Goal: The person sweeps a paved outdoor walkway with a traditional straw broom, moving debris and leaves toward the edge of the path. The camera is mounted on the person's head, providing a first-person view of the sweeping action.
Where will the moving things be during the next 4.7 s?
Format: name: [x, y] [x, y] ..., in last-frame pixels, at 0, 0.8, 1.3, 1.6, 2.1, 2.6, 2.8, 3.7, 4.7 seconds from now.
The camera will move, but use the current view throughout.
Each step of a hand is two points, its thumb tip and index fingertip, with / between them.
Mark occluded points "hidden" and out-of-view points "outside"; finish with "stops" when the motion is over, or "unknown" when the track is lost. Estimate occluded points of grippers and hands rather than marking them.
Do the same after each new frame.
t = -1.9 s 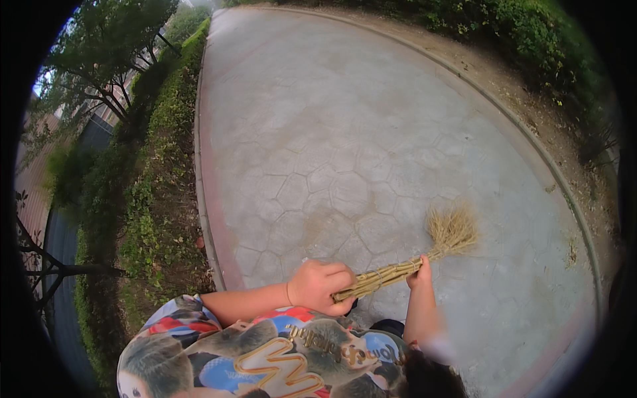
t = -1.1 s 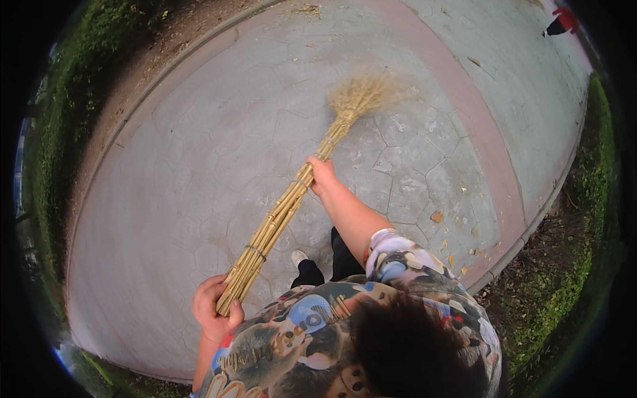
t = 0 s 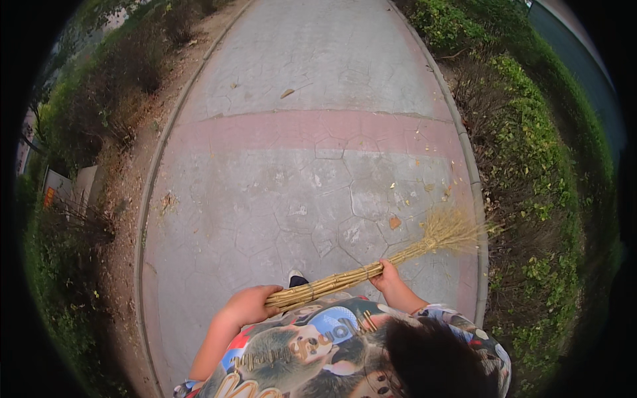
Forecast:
straw broom with bamboo handle: [373, 270] [340, 293] [354, 122] [352, 116] [319, 134] [327, 64] [335, 79] [439, 180] [439, 104]
left hand: [283, 308]/[283, 289] [321, 245]/[334, 247] [296, 118]/[313, 104] [274, 93]/[292, 82] [297, 74]/[308, 79] [266, 61]/[276, 53] [272, 64]/[283, 57] [431, 128]/[437, 133] [409, 51]/[415, 55]
right hand: [381, 259]/[377, 261] [350, 301]/[345, 295] [355, 124]/[356, 131] [349, 120]/[352, 133] [326, 160]/[322, 160] [322, 68]/[328, 77] [333, 84]/[335, 92] [432, 202]/[427, 201] [430, 113]/[426, 117]

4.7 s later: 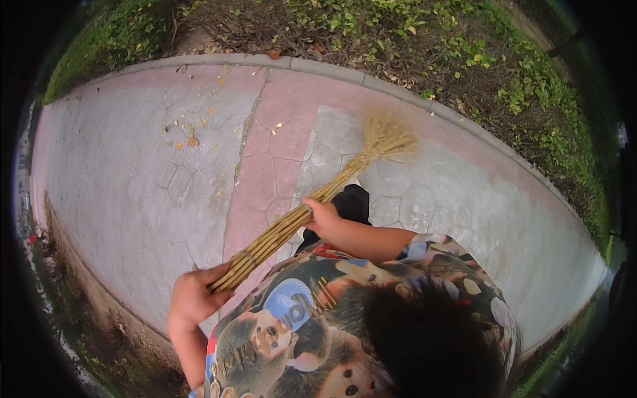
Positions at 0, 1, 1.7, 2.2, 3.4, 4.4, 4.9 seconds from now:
straw broom with bamboo handle: [311, 204] [214, 146] [165, 210] [121, 204] [113, 119] [158, 117] [197, 87]
scattered small yellow leaves: [194, 124] [194, 124] [194, 124] [131, 141] [119, 108] [106, 104] [109, 101]
left hand: [231, 294]/[228, 268] [190, 210]/[178, 194] [120, 273]/[116, 257] [124, 277]/[113, 264] [92, 148]/[88, 145] [178, 74]/[175, 91] outside
right hand: [305, 198]/[306, 200] [212, 152]/[225, 149] [185, 204]/[190, 208] [130, 209]/[138, 199] [123, 128]/[132, 123] [172, 137]/[178, 135] [231, 115]/[236, 111]

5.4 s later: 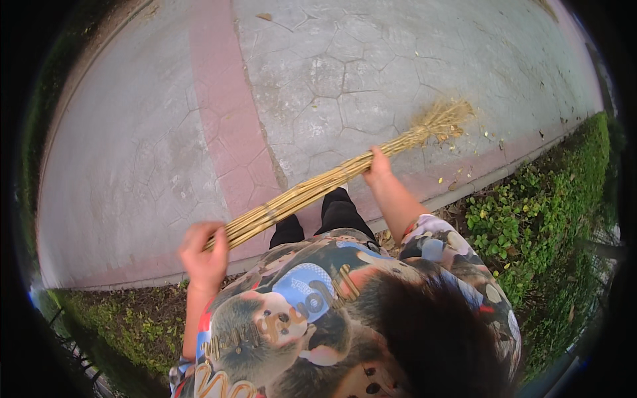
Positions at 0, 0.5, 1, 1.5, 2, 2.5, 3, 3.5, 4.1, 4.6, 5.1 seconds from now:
straw broom with bamboo handle: [346, 171] [384, 191] [399, 144] [229, 92] [196, 45] outside outside [109, 39] [87, 48] [114, 12] [94, 17]
broad orange-brown leaf: [456, 130] [479, 116] [479, 116] [479, 116] hidden hidden hidden hidden hidden hidden hidden
scattered small yellow leaves: [458, 141] [471, 138] [513, 131] [444, 20] hidden hidden hidden hidden hidden hidden hidden
narrow brown leaf with long stem: [264, 17] [264, 17] [264, 17] [264, 17] [264, 17] outside outside stops
left hand: [217, 233]/[217, 231] [276, 204]/[274, 207] [285, 178]/[278, 170] [120, 213]/[116, 216] [116, 50]/[107, 42] outside [104, 5]/[98, 4] [79, 47]/[76, 50] [69, 47]/[67, 49] [86, 23]/[83, 25] unknown
right hand: [368, 147]/[365, 149] [384, 178]/[379, 180] [412, 129]/[408, 131] [256, 77]/[255, 83] [238, 53]/[232, 59] outside [161, 3]/[161, 6] [117, 53]/[122, 53] [93, 61]/[99, 61] [130, 16]/[133, 17] [109, 17]/[109, 20]

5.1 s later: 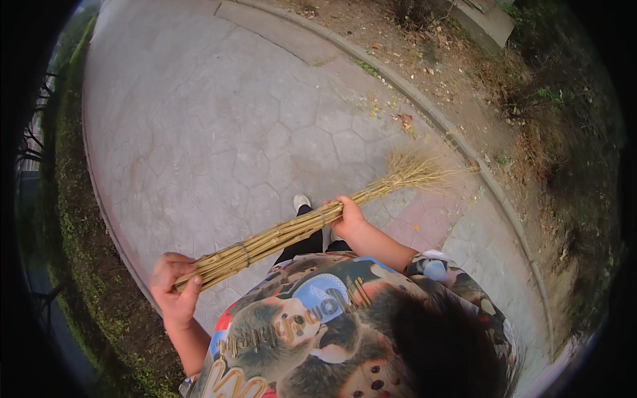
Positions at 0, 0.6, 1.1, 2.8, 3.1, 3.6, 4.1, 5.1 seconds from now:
straw broom with bamboo handle: [318, 217] [282, 112] [258, 47] [418, 97] [442, 132] [368, 154] [466, 230] [522, 229]
pile of dry leaves and green debris: [403, 121] [380, 78] [415, 71] [483, 90] [507, 170] [522, 226] [549, 229] [472, 258]
left hand: [203, 276]/[192, 271] [193, 100]/[189, 102] [147, 49]/[145, 56] [384, 29]/[382, 29] [393, 66]/[392, 65] [283, 252]/[228, 221] [455, 212]/[454, 205] [557, 236]/[559, 229]
right hand: [338, 194]/[332, 199] [300, 120]/[298, 124] [276, 62]/[274, 67] [418, 123]/[414, 123] [454, 156]/[447, 155] [353, 141]/[348, 147] [455, 226]/[451, 227] [495, 218]/[493, 218]

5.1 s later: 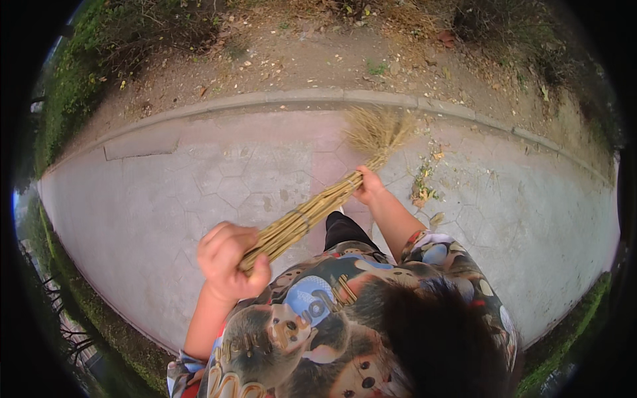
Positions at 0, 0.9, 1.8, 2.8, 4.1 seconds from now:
straw broom with bamboo handle: [343, 189] [339, 352] [493, 290] [496, 241] [558, 187]
pile of dry leaves and green debris: [424, 185] [424, 185] [538, 267] [521, 185] [521, 185]
left hand: [267, 249]/[256, 240] outside [451, 351]/[449, 350] [490, 293]/[490, 291] [569, 129]/[567, 124]
right hand: [356, 167]/[351, 171] [323, 303]/[323, 306] [490, 255]/[488, 257] [484, 211]/[483, 215] [541, 203]/[539, 201]

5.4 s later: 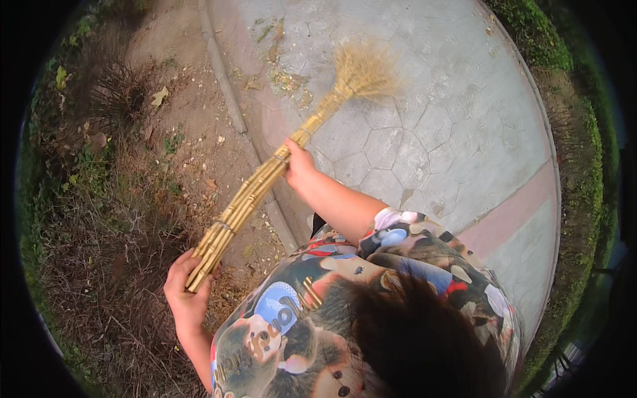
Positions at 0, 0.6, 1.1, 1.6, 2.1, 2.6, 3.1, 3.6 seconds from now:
straw broom with bamboo handle: [284, 155] [410, 174] [319, 52] [335, 26] [384, 37] outside outside [436, 42]
left hand: [211, 276]/[201, 257] [370, 146]/[384, 137] [298, 52]/[299, 35] [282, 25]/[284, 13] outside outside outside [526, 23]/[539, 33]
right hand: [287, 139]/[286, 144] [420, 178]/[410, 176] [314, 65]/[310, 71] [342, 36]/[339, 44] [396, 60]/[387, 65] outside [330, 5]/[331, 10] [416, 77]/[416, 80]

